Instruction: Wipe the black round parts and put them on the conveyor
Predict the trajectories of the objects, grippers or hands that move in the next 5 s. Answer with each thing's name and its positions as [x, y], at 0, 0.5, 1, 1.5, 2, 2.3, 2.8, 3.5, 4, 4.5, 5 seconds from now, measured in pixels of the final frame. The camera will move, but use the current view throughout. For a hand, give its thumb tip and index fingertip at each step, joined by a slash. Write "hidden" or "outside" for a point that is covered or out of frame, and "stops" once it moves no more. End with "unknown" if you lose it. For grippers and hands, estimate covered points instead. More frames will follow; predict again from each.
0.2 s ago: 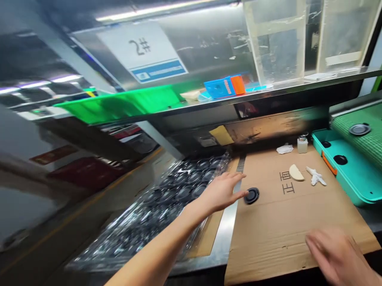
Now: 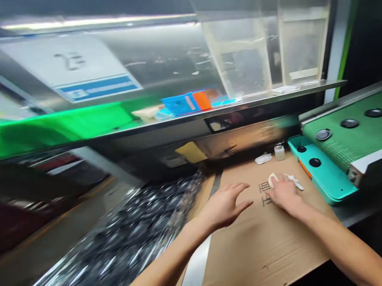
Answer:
black round part: [323, 134] [325, 131] [258, 184] [253, 183] [256, 183] [255, 184] [258, 185] [256, 188] [257, 186] [260, 185] [260, 184]
cream half-round sponge: [272, 180] [273, 175] [273, 171] [255, 174] [262, 170] [262, 182] [262, 181] [259, 184] [260, 186] [265, 187] [268, 185]
left hand: [252, 201]/[251, 187] [331, 134]/[326, 129] [255, 176]/[258, 177] [250, 179]/[256, 176] [251, 179]/[257, 176] [251, 179]/[258, 176] [254, 179]/[261, 176] [254, 180]/[260, 176] [254, 180]/[260, 177] [256, 179]/[263, 177] [257, 178]/[264, 177]

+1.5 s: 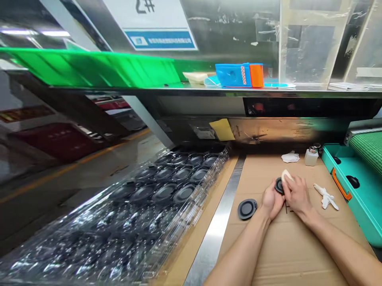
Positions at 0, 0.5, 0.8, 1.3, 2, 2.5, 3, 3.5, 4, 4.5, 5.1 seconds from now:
black round part: [280, 186] [283, 186] [282, 187] [285, 190] [282, 193] [284, 191] [288, 190] [289, 190] [287, 189] stops
cream half-round sponge: [286, 177] [294, 175] [291, 189] [292, 188] [286, 189] [287, 192] [295, 196] [297, 194] [290, 195] [297, 182] [303, 184]
left hand: [276, 180]/[283, 178] [277, 180]/[285, 179] [277, 180]/[285, 179] [281, 181]/[288, 181] [280, 182]/[288, 180] [280, 182]/[288, 181] [283, 182]/[291, 183] [286, 182]/[293, 183] [281, 182]/[288, 181] [279, 182]/[287, 182] [278, 182]/[287, 181]
right hand: [283, 191]/[279, 183] [291, 184]/[289, 178] [289, 194]/[290, 180] [290, 189]/[287, 184] [288, 185]/[289, 177] [290, 188]/[289, 181] [294, 190]/[290, 188] [296, 191]/[295, 191] [291, 188]/[288, 183] [297, 182]/[296, 177] [303, 181]/[302, 178]

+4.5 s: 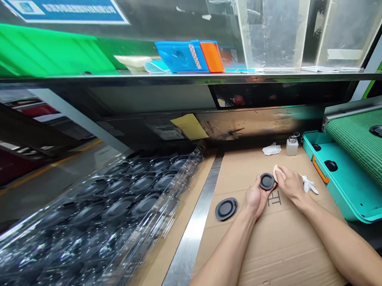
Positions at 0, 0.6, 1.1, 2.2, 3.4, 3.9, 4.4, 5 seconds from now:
black round part: [267, 182] [265, 180] [265, 172] [263, 183] [231, 203] [231, 201] stops
black round part: [377, 130] [377, 130] [377, 130] [377, 130] [377, 130] [377, 130] [331, 140] [276, 182]
cream half-round sponge: [278, 172] [285, 173] [278, 179] [278, 179] [283, 180] [284, 186] [286, 193] [288, 202]
small white twisted cloth: [309, 185] [309, 185] [309, 185] [309, 185] [309, 185] [309, 185] [309, 185] [296, 155]
left hand: [260, 174]/[268, 173] [258, 174]/[268, 173] [266, 175]/[262, 167] [266, 176]/[267, 178] [241, 207]/[236, 193] [350, 143]/[341, 135] [336, 139]/[329, 136] [278, 174]/[279, 173]
right hand: [279, 172]/[278, 167] [285, 170]/[284, 167] [279, 176]/[278, 173] [280, 175]/[280, 176] [280, 177]/[280, 179] [273, 190]/[274, 181] [272, 195]/[271, 186] [298, 156]/[294, 155]

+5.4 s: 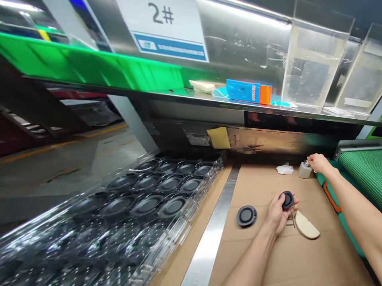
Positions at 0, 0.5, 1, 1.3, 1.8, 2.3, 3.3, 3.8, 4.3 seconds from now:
small white twisted cloth: [308, 162] [305, 161] [283, 191] [284, 195] [286, 200] [288, 205] hidden hidden [296, 192]
left hand: [286, 193]/[287, 192] [278, 189]/[283, 187] [278, 187]/[285, 188] [280, 188]/[288, 189] [284, 189]/[289, 192] [283, 188]/[290, 192] [282, 191]/[289, 194] [280, 191]/[289, 190] [276, 188]/[290, 195]
right hand: [311, 162]/[309, 162] [305, 162]/[303, 163] [284, 196]/[281, 198] [284, 201]/[281, 203] [287, 197]/[282, 198] [285, 199]/[281, 200] [287, 197]/[284, 199] [283, 206]/[280, 208] [295, 192]/[291, 192]

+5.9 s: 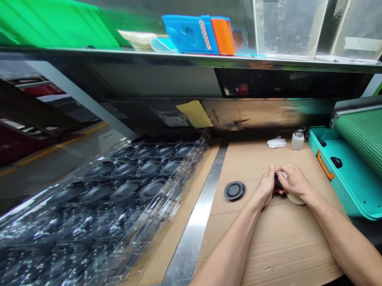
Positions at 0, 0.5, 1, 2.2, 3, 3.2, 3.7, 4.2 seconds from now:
black round part: [278, 180] [277, 181] [276, 180] [278, 184] [264, 168] [267, 170] [264, 171] [265, 172]
small white twisted cloth: [283, 174] [282, 174] [285, 173] hidden [289, 173] [280, 166] [286, 172] [281, 167]
left hand: [275, 165]/[285, 179] [273, 166]/[283, 177] [273, 166]/[282, 177] [276, 167]/[285, 181] [255, 160]/[268, 158] [258, 161]/[269, 157] [256, 162]/[268, 159] [259, 163]/[270, 160]
right hand: [280, 173]/[278, 177] [279, 174]/[276, 176] [279, 172]/[277, 175] [279, 175]/[279, 178] [289, 178]/[286, 172] [281, 171]/[277, 165] [282, 176]/[283, 178] [282, 171]/[279, 166]

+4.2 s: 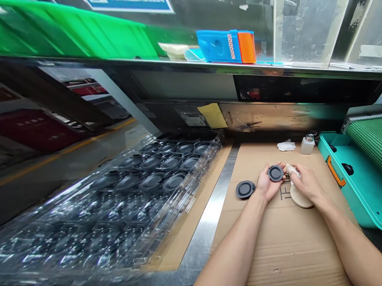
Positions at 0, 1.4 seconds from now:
small white twisted cloth: [291, 169] [279, 173]
right hand: [293, 174]/[289, 168] [280, 178]/[275, 181]

